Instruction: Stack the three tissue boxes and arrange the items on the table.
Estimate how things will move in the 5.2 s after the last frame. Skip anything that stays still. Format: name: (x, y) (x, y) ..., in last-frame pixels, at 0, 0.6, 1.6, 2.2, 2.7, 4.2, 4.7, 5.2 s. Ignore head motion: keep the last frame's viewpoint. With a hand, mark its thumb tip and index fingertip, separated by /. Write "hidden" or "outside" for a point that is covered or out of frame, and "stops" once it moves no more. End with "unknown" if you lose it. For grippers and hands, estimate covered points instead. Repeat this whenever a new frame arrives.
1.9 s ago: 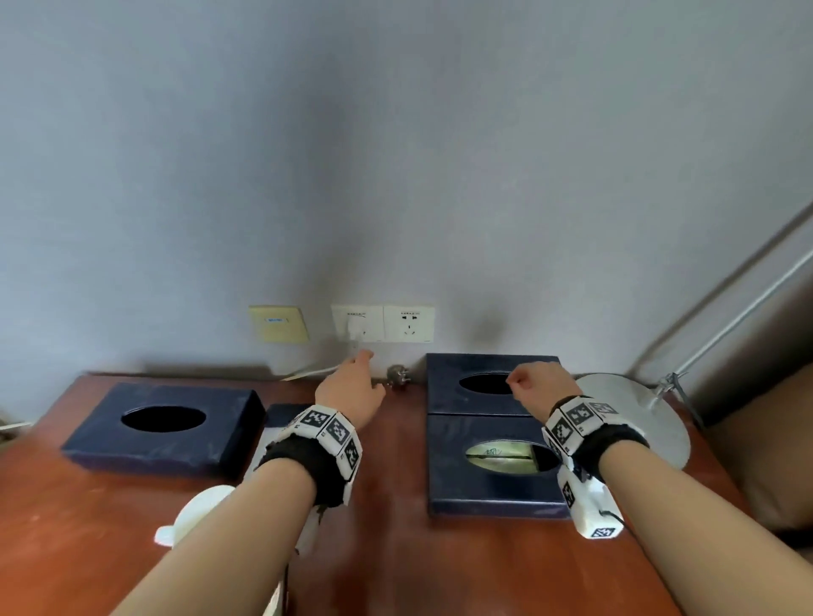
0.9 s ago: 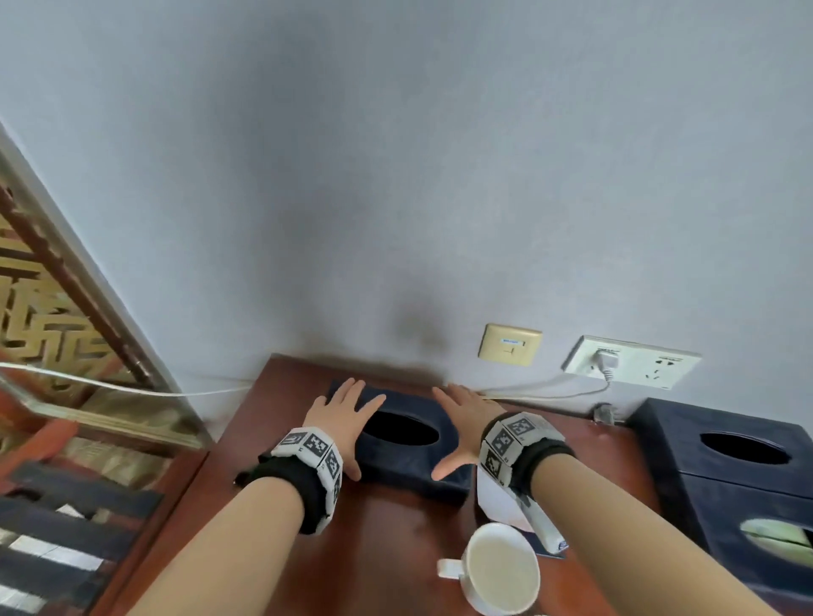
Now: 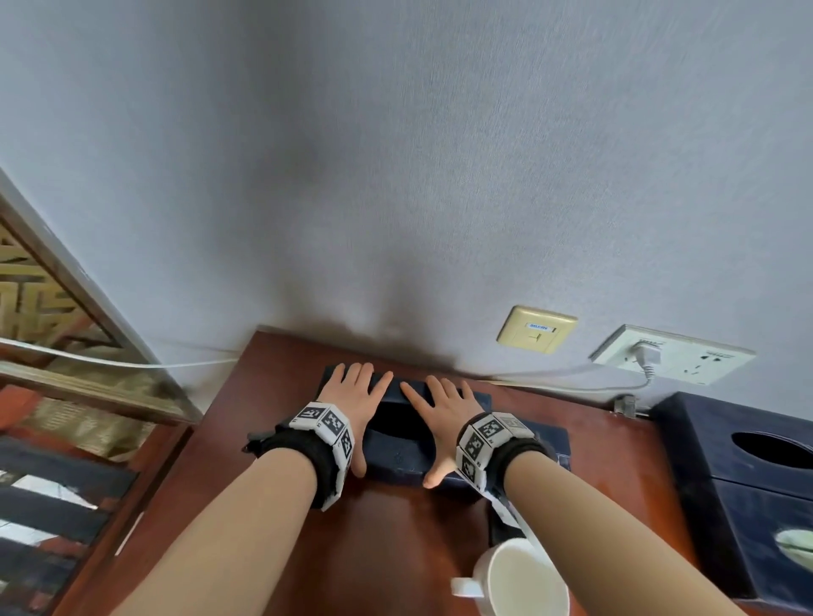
dark blue tissue box: (398, 432) (482, 428) outside outside outside outside stops
dark notepad holder with paper: (540, 470) (540, 470) (540, 470) (540, 470) (540, 470) (540, 470) (540, 470) (525, 492)
left hand: (360, 466)/(389, 365) (437, 472)/(471, 340) outside outside outside/(769, 576) (631, 478)/(617, 444) (505, 402)/(513, 397) (502, 435)/(502, 415)
right hand: (429, 482)/(403, 380) (517, 494)/(487, 359) outside outside outside (759, 511)/(727, 497) (593, 442)/(579, 438) (556, 447)/(542, 426)

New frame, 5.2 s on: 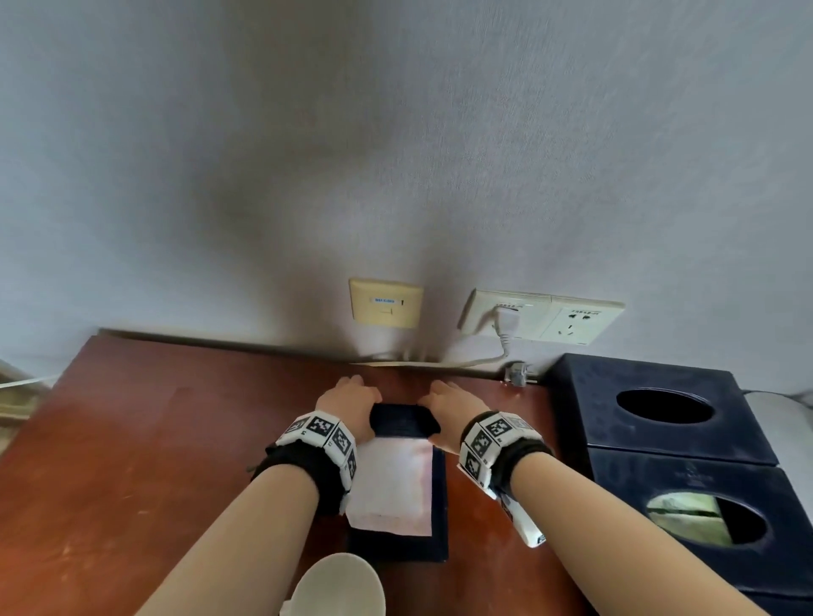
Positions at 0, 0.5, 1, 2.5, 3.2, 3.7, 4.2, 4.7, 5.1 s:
dark notepad holder with paper: (396, 483) (402, 481) (499, 466) (506, 455) (516, 465) stops
large white mug: (338, 591) (338, 591) (338, 591) (338, 591) (338, 591) (349, 612) (352, 595) (459, 560) (478, 570)
small white cup: outside outside outside outside outside outside outside (551, 563) (557, 566)
left hand: (371, 423)/(379, 399) (377, 418)/(381, 394) (458, 415)/(460, 381) (483, 405)/(491, 393) outside/(395, 523) outside/(395, 562) outside/(382, 542) (504, 579)/(462, 496) (539, 569)/(475, 503)
right hand: (431, 430)/(422, 406) (441, 431)/(433, 399) (529, 411)/(513, 380) (531, 428)/(518, 409) outside outside outside (548, 602)/(550, 512) (562, 604)/(558, 523)

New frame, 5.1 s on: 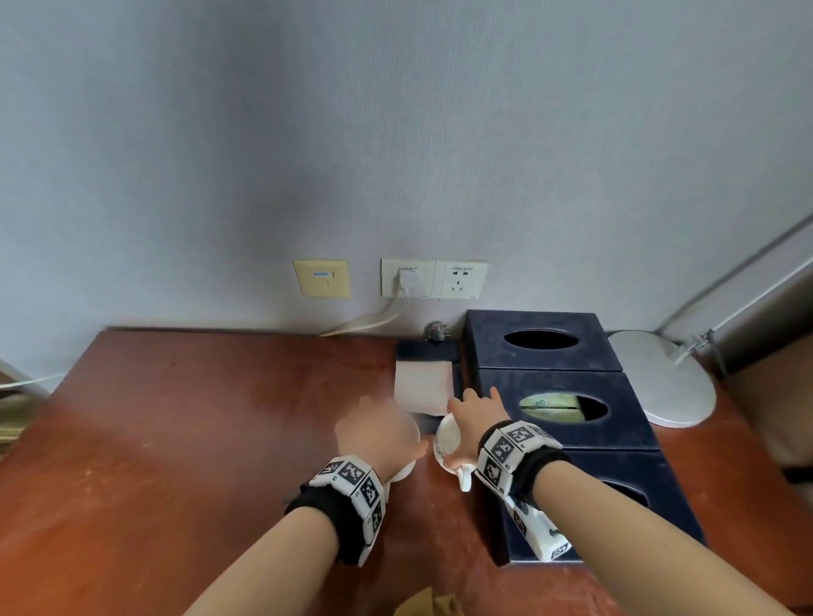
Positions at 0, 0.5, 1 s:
left hand: (429, 436)/(390, 406) (410, 471)/(422, 414) (417, 470)/(421, 416)

